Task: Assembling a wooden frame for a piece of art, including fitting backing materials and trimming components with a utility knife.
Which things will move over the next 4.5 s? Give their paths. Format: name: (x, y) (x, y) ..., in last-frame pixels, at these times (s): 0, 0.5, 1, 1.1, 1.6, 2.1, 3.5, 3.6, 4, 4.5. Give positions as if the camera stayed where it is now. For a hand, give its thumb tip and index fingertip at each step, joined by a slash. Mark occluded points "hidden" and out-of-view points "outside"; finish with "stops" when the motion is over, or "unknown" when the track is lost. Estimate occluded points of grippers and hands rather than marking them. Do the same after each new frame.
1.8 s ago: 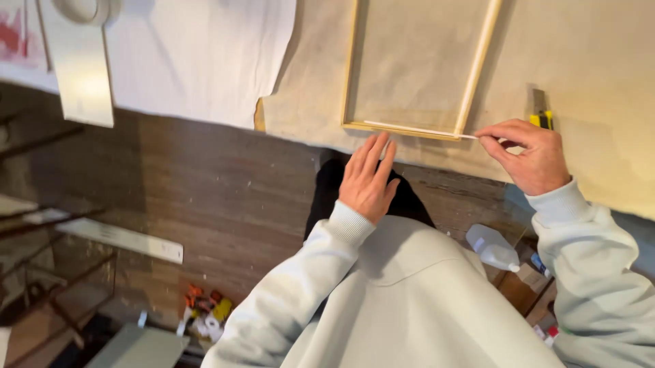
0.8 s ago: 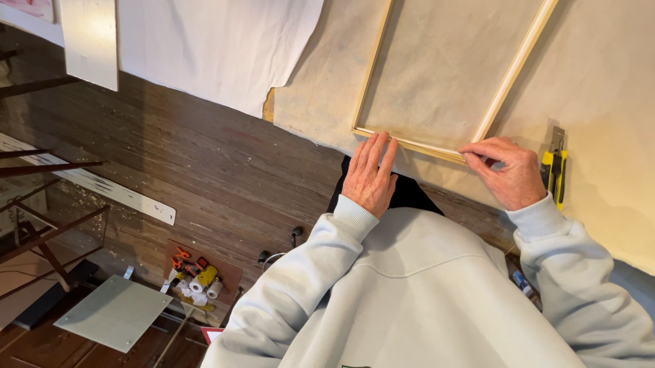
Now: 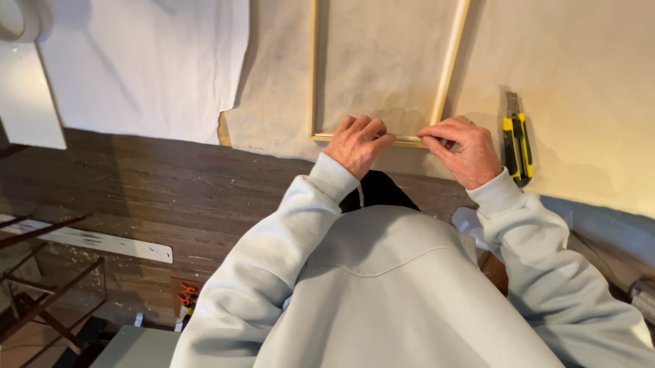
thin white spacer strip: (377, 137) (393, 139) (390, 140) (390, 140) (390, 140) (374, 140) stops
left hand: (386, 140)/(390, 141) (388, 139)/(394, 141) (386, 143)/(390, 143) (386, 143)/(390, 142) (384, 141)/(384, 144) (343, 142)/(348, 143) (344, 140)/(347, 139) (344, 140)/(347, 139) stops
right hand: (423, 139)/(421, 134) (424, 153)/(421, 137) (424, 150)/(418, 142) (424, 150)/(419, 142) (425, 152)/(418, 145) (425, 153)/(420, 145) (425, 150)/(423, 143) (424, 150)/(422, 143) (406, 148)/(400, 138) (418, 148)/(413, 139)

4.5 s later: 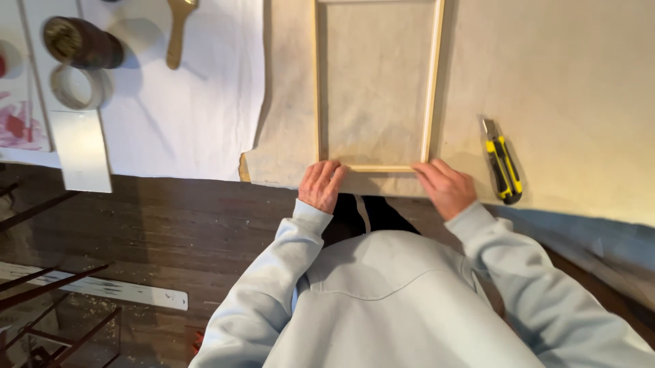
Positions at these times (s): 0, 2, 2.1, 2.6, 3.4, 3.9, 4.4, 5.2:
colorful street scene painting: hidden outside outside (304, 128) (375, 105) (466, 92) (601, 68) (379, 103)
left hand: (344, 171)/(346, 171) outside outside (264, 184)/(255, 162) (195, 180)/(186, 169) (407, 218)/(410, 210) (498, 223)/(513, 194) (323, 165)/(316, 147)

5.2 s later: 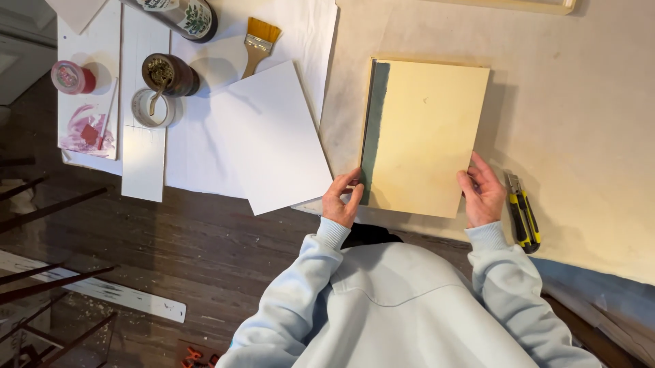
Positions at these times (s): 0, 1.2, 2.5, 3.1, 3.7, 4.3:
colorful street scene painting: (422, 138) (443, 137) (436, 136) (443, 137) (440, 129) (440, 129)
left hand: (364, 186)/(359, 168) (368, 186)/(365, 169) (359, 189)/(363, 163) (360, 204)/(366, 164) (355, 200)/(362, 181) (365, 195)/(359, 198)
right hand: (463, 176)/(477, 155) (464, 176)/(479, 156) (463, 173)/(475, 155) (463, 192)/(468, 167) (443, 196)/(468, 164) (447, 196)/(468, 169)

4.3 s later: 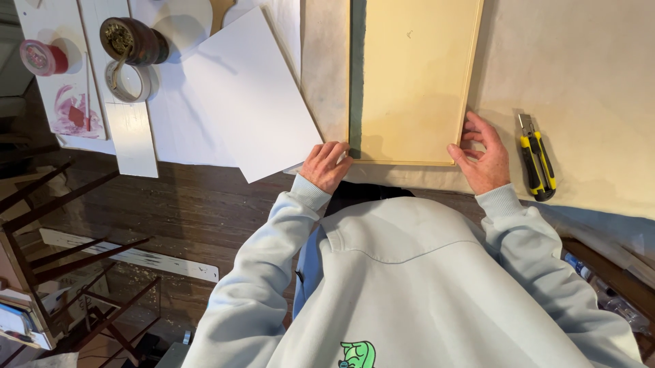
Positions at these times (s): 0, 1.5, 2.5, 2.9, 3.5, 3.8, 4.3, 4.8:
white backing board: (254, 96) (254, 96) (381, 88) (404, 85) (413, 99) (415, 87) stops
left hand: (354, 157)/(349, 161) (302, 127)/(267, 107) (336, 135)/(312, 107) (356, 147)/(359, 142) (377, 119)/(349, 90) (381, 107)/(352, 77) stops
right hand: (448, 147)/(471, 114) (371, 114)/(371, 83) (425, 157)/(443, 110) (416, 190)/(421, 159) (462, 133)/(475, 110) (461, 122)/(473, 99) stops

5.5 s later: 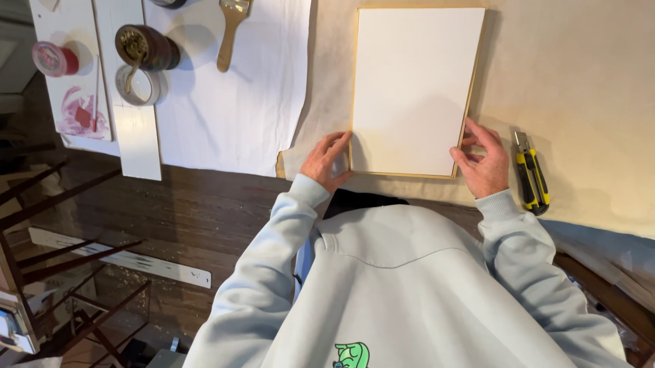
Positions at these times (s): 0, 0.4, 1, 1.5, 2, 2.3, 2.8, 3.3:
white backing board: (414, 92) (410, 92) (412, 96) (412, 104) (412, 102) (413, 103) (411, 105) (404, 106)
left hand: (350, 178)/(350, 133) (355, 175)/(350, 128) (362, 184)/(355, 126) (360, 186)/(358, 130) (360, 186)/(361, 130) (361, 188)/(362, 131) (359, 188)/(362, 132) (375, 169)/(356, 119)
right hand: (450, 150)/(467, 120) (450, 152)/(461, 121) (469, 112)/(487, 84) (473, 54)/(480, 25) (479, 35)/(482, 24) (482, 32)/(484, 31) (481, 35)/(484, 29) (447, 105)/(470, 85)

